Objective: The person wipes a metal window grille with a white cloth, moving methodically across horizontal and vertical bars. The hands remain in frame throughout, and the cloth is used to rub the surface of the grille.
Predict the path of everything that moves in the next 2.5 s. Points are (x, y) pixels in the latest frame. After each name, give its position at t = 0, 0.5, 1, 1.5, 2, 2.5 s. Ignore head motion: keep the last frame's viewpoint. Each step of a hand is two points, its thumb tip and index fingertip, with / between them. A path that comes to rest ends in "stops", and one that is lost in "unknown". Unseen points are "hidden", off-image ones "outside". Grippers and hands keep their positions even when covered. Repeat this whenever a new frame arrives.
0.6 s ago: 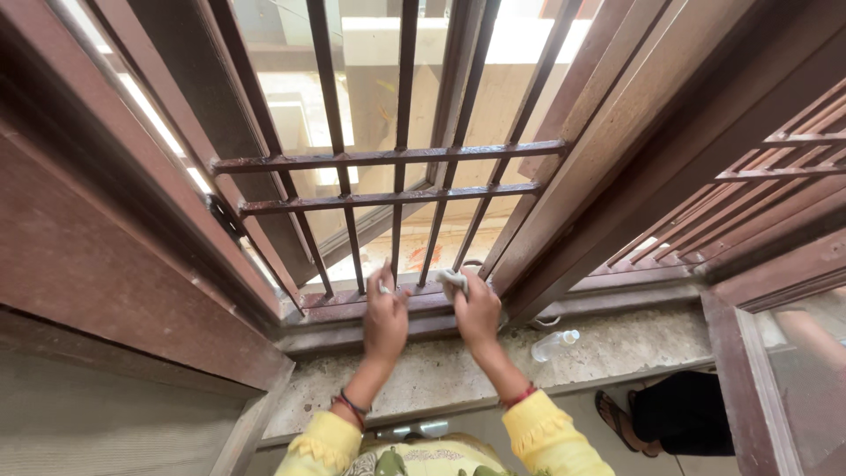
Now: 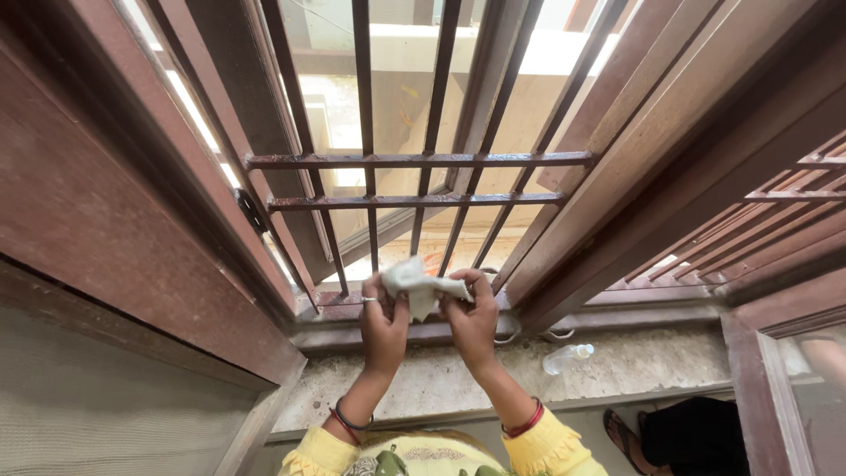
white cloth: (419, 284) (426, 209) (413, 260) (410, 286) (347, 291) (378, 231)
left hand: (404, 292)/(394, 275) (410, 230)/(405, 204) (400, 264)/(405, 240) (399, 294)/(403, 281) (367, 296)/(354, 292) (384, 240)/(371, 211)
right hand: (440, 290)/(449, 276) (431, 226)/(435, 207) (421, 261)/(421, 241) (413, 294)/(421, 289) (421, 302)/(419, 285) (409, 251)/(406, 241)

